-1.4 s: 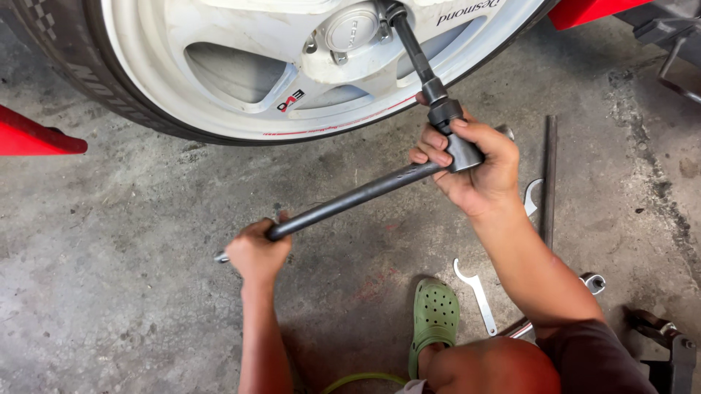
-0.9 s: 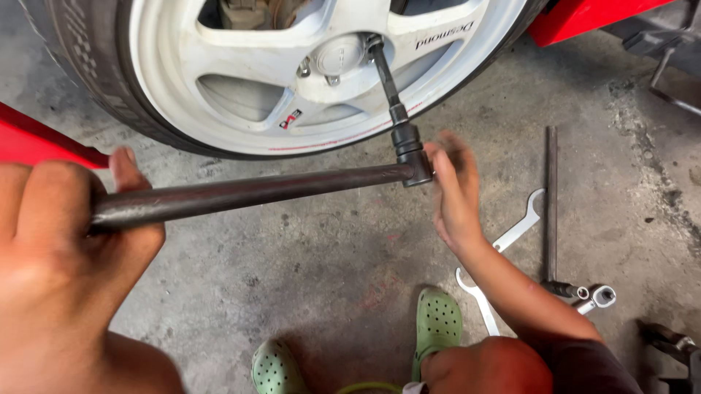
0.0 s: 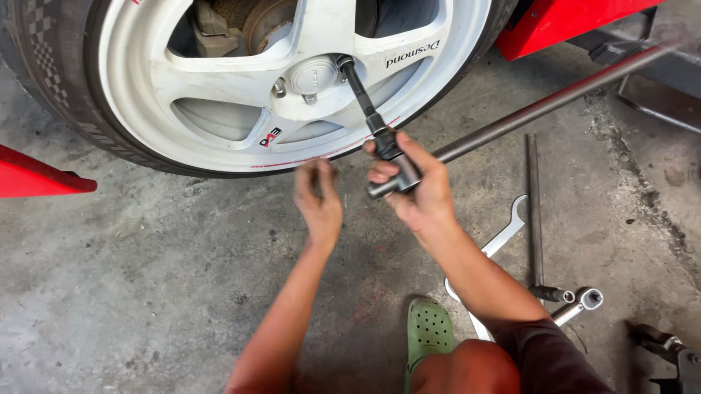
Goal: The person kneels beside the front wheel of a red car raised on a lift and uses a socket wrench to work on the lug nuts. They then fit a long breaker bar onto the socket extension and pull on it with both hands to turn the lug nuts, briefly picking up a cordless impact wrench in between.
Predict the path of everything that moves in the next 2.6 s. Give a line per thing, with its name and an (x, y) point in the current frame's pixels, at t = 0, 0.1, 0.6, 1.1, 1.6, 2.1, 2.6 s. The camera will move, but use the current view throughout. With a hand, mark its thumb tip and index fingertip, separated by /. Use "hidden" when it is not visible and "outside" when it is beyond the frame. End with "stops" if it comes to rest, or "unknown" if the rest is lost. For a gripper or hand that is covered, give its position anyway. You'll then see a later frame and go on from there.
steel breaker bar with socket extension: (482, 136) (457, 148) (401, 183) (367, 210) (333, 216) (341, 227) (356, 225)
left hand: (337, 160)/(331, 151) (379, 190)/(367, 170) (408, 164)/(368, 157) (329, 213)/(325, 228) (301, 216)/(286, 243) (318, 216)/(300, 241) (337, 222)/(322, 244)
right hand: (403, 140)/(380, 135) (413, 134)/(384, 136) (403, 155)/(362, 157) (410, 208)/(435, 174) (380, 189)/(403, 109) (393, 203)/(386, 137) (406, 207)/(386, 143)

